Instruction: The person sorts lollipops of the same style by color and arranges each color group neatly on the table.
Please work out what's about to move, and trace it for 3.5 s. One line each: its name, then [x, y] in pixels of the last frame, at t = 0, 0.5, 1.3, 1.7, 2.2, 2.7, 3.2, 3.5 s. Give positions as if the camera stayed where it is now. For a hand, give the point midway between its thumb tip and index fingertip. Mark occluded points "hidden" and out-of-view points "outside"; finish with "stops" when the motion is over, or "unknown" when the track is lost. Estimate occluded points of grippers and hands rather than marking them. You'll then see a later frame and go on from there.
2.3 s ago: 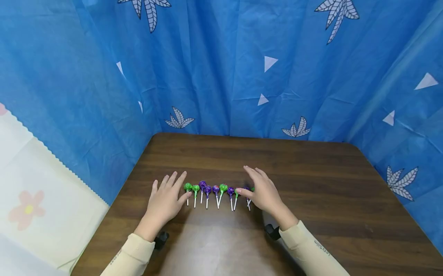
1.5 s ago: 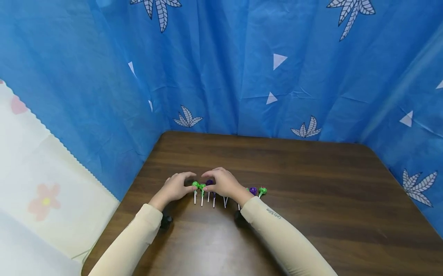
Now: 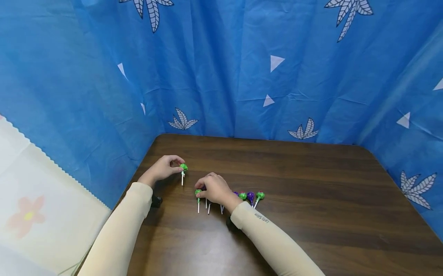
green lollipop: [199, 195] [198, 195] [203, 171] [204, 169] [204, 171] stops
right hand: [193, 194] [194, 194] [199, 168] [201, 165] [201, 169] [200, 170] [204, 160] [218, 146]

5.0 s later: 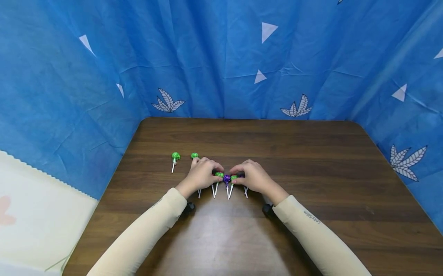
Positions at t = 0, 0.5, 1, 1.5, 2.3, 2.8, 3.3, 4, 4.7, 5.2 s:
green lollipop: [219, 176] [218, 173] [220, 155] [221, 156] [221, 159] stops
green lollipop: [234, 179] [232, 179] [233, 179] [234, 180] [234, 180] [233, 169] [238, 155] [239, 160] stops
left hand: [223, 177] [222, 173] [222, 152] [223, 153] [223, 157] [222, 158] [223, 158] [223, 157] [223, 157] [212, 154]
right hand: [230, 179] [229, 179] [229, 179] [230, 180] [230, 179] [229, 167] [236, 153] [237, 158] [242, 153] [250, 165]

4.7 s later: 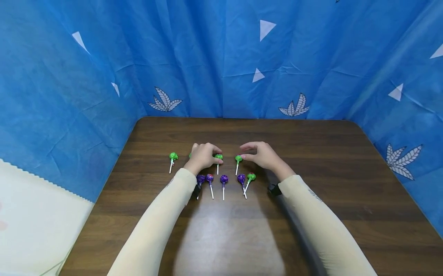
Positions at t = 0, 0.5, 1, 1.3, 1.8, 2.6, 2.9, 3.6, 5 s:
green lollipop: [251, 179] [251, 179] [250, 178] [250, 179] [251, 175] [265, 161] stops
left hand: [222, 157] [210, 155] [198, 173] stops
right hand: [241, 153] [249, 165] [249, 176] [248, 178] [250, 172] [265, 157] [265, 158] [250, 152] [197, 182]

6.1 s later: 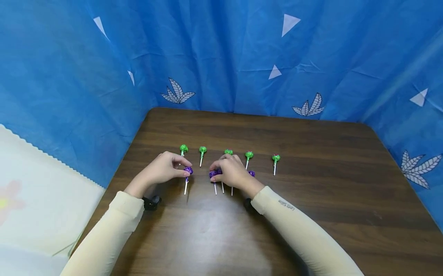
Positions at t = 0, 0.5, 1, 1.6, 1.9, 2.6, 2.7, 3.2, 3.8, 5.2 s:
purple lollipop: [188, 172] [176, 186] [176, 187] [176, 187] [176, 187] [176, 187] [177, 186] [177, 185] hidden [178, 185]
purple lollipop: [213, 176] [213, 177] [213, 177] [210, 181] [200, 192] [200, 194] [201, 194] [211, 198] stops
purple lollipop with pink label: [219, 172] [219, 172] [219, 172] [219, 172] [219, 172] [219, 172] [219, 172] [219, 172] [219, 172] [228, 188]
left hand: [189, 173] [176, 186] [177, 187] [178, 186] [178, 186] [178, 186] [178, 186] [178, 184] [218, 168] [230, 188]
right hand: [209, 177] [209, 178] [209, 177] [204, 180] [194, 190] [193, 193] [192, 193] [207, 174] [229, 173] [230, 175]

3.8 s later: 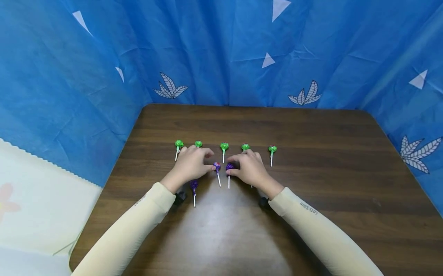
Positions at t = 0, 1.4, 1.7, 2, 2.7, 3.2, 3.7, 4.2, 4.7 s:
purple lollipop with pink label: [217, 169] [224, 182] [223, 186] [222, 187] [222, 187] [222, 187] [222, 188] [222, 188] [226, 189]
purple lollipop: [229, 169] [230, 169] [230, 169] [229, 169] [240, 169] [243, 185] [242, 187] stops
left hand: [213, 163] [225, 182] [224, 187] stops
right hand: [225, 168] [226, 169] [226, 170] [226, 170] [236, 168] [239, 185] [238, 188] [241, 179] [245, 166]

